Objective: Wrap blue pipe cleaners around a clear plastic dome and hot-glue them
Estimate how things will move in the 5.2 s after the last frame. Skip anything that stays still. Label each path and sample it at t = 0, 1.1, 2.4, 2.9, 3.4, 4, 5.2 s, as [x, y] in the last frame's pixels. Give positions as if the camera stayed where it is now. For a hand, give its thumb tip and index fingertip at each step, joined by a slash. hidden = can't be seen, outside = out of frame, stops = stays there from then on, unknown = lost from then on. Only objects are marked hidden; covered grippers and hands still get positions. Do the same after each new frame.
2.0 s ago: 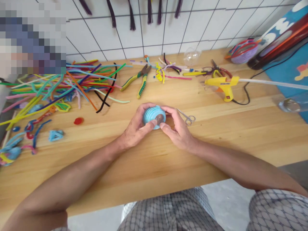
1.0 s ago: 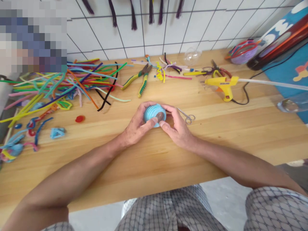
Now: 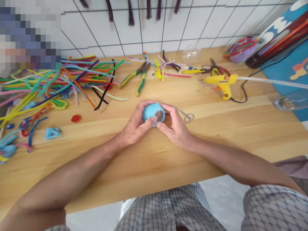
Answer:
left hand: [156, 118]/[154, 104] [157, 119]/[154, 104] [158, 116]/[155, 103] [159, 118]/[158, 104] stops
right hand: [156, 123]/[158, 105] [154, 124]/[159, 105] [161, 130]/[158, 115] unknown

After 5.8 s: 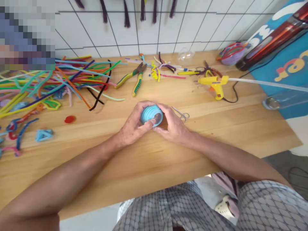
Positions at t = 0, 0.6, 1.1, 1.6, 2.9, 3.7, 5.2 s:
left hand: [157, 120]/[154, 106] [155, 122]/[154, 105] [156, 123]/[154, 104] [157, 124]/[155, 104] [157, 123]/[154, 103] [157, 122]/[154, 104] [153, 118]/[150, 101]
right hand: [153, 128]/[155, 104] [152, 128]/[156, 104] [152, 128]/[156, 104] [153, 127]/[157, 103] [157, 128]/[152, 117] [158, 129]/[152, 118] [155, 127]/[158, 104]

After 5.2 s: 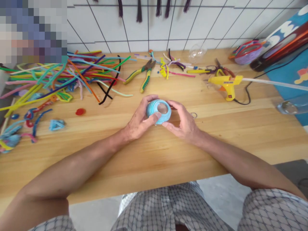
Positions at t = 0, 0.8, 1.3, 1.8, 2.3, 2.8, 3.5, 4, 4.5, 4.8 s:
clear plastic dome wrapped in blue pipe cleaners: [159, 111] [164, 112] [164, 112] [163, 113] [163, 113] [165, 115] [161, 113] [161, 113] [166, 112] [165, 113]
left hand: [161, 115]/[157, 98] [161, 113]/[164, 101] [166, 121]/[167, 99] [163, 121]/[167, 99] [165, 121]/[167, 98] [164, 122]/[169, 100] [165, 120]/[168, 99] [165, 122]/[166, 101] [164, 123]/[170, 101] [167, 125]/[171, 100]
right hand: [162, 124]/[166, 102] [163, 124]/[169, 99] [159, 128]/[166, 98] [161, 125]/[164, 101] [158, 128]/[161, 98] [158, 130]/[165, 101] [158, 129]/[166, 98] [158, 127]/[165, 104] [159, 126]/[165, 98] [159, 128]/[167, 97]

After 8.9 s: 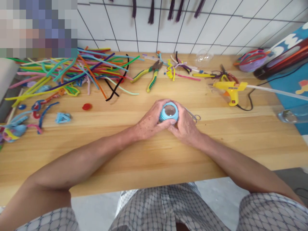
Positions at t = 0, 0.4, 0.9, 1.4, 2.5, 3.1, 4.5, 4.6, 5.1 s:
left hand: [175, 124]/[174, 102] [173, 123]/[174, 101] [172, 122]/[176, 103] [166, 115]/[173, 104] [174, 126]/[175, 102] [175, 128]/[177, 103] stops

